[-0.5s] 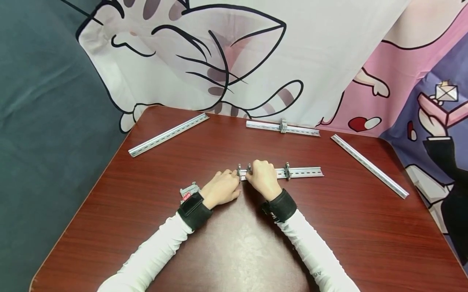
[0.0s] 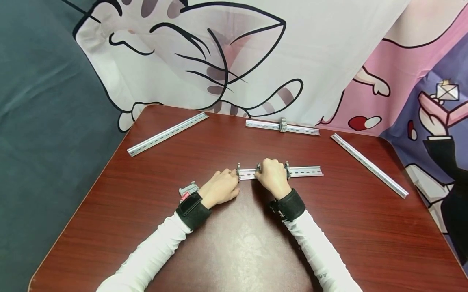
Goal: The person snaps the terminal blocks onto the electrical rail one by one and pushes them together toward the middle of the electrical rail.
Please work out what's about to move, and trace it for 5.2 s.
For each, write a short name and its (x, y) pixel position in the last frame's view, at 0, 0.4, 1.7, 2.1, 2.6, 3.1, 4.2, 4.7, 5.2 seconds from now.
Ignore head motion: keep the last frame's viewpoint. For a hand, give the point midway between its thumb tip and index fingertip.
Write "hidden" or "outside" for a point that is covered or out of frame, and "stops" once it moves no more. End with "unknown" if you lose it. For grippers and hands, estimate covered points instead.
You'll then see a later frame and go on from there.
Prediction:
gray terminal block: (258, 170) (265, 169) (280, 169) (282, 169) stops
gray terminal block: (238, 170) (238, 170) (238, 170) (238, 170) (238, 170) (238, 170) (239, 169) (241, 169) (250, 169)
right hand: (256, 174) (264, 173) (279, 172) (281, 172) (283, 172) (283, 172) (232, 173) (235, 173) (245, 172)

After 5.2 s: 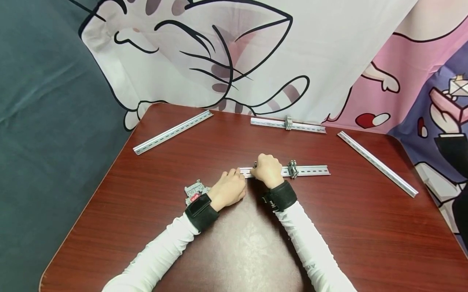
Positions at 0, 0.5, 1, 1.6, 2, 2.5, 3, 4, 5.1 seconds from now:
slotted metal rail: (284, 172) (284, 172) (284, 172) (284, 172) (284, 172) (284, 172) (284, 172) (284, 171) (286, 163)
gray terminal block: (291, 169) (291, 169) hidden hidden hidden hidden hidden (293, 168) (293, 160)
gray terminal block: (255, 168) (264, 168) (273, 169) (278, 169) (280, 169) (283, 169) (286, 168) (291, 168) (291, 159)
left hand: (237, 184) (237, 183) (237, 183) (237, 183) (237, 183) (237, 183) (237, 183) (238, 182) (206, 183)
right hand: (251, 171) (258, 170) (268, 167) (274, 166) (278, 165) (281, 167) (282, 166) (290, 169) (290, 162)

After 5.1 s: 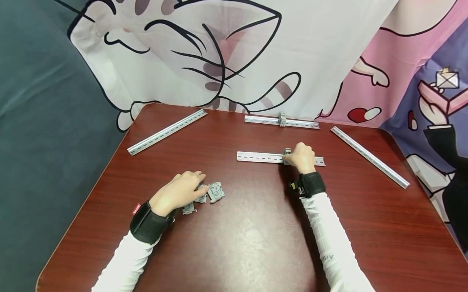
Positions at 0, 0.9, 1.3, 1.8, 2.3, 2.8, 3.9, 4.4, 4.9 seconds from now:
slotted metal rail: (280, 159) (281, 146) (282, 142) (281, 139) (281, 136) stops
gray terminal block: (289, 156) (290, 143) (289, 139) (289, 136) (289, 134) (288, 132) hidden (288, 131) (288, 131)
gray terminal block: (287, 156) (288, 143) (287, 139) (287, 136) (287, 134) (286, 132) hidden (286, 131) (286, 131)
gray terminal block: (284, 156) (286, 144) (285, 140) (285, 137) (284, 134) stops
left hand: (200, 181) (195, 186) (194, 188) (194, 188) (192, 189) (192, 190) (185, 181) (177, 184) (175, 188)
right hand: (284, 158) (284, 143) (285, 138) (284, 136) (284, 130) (284, 129) (282, 130) (302, 132) (336, 142)

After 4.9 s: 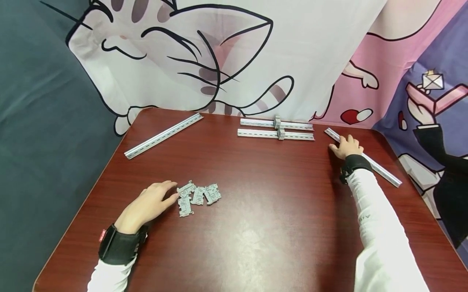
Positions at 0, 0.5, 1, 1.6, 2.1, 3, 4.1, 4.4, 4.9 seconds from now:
slotted metal rail: (363, 157) (362, 158) (362, 161) (362, 168) (356, 171) (331, 167) (307, 161) (300, 159) (294, 159)
right hand: (330, 143) (328, 147) (329, 151) (326, 158) (319, 164) (299, 169) (277, 168) (272, 168) (266, 169)

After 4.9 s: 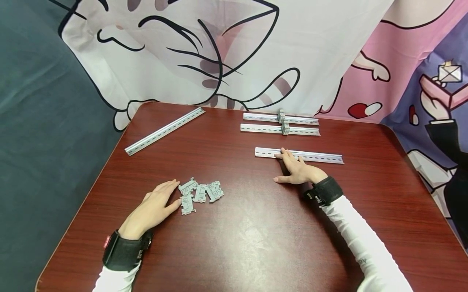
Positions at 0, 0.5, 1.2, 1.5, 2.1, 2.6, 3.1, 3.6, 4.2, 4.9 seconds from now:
slotted metal rail: (299, 156) (292, 155) (284, 156) (279, 157) (271, 158) (268, 160) stops
left hand: (175, 191) (175, 191) (175, 192) (175, 192) (175, 193) (175, 193) (183, 187) (186, 200) stops
right hand: (269, 166) (263, 167) (257, 170) (253, 172) (246, 175) (242, 179) unknown

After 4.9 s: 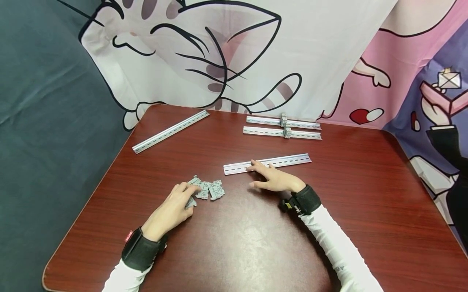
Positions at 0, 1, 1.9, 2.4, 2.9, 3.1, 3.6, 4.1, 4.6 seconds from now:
gray terminal block: (191, 202) (219, 174) (232, 160) (236, 157) (243, 162) (239, 164) (237, 168) (241, 169) (240, 172)
left hand: (189, 198) (219, 171) (233, 167) (231, 163) (229, 160) (227, 160) (227, 160) (224, 160) (217, 177)
right hand: (244, 178) (230, 178) (229, 165) (231, 160) (233, 166) (228, 169) (233, 169) stops

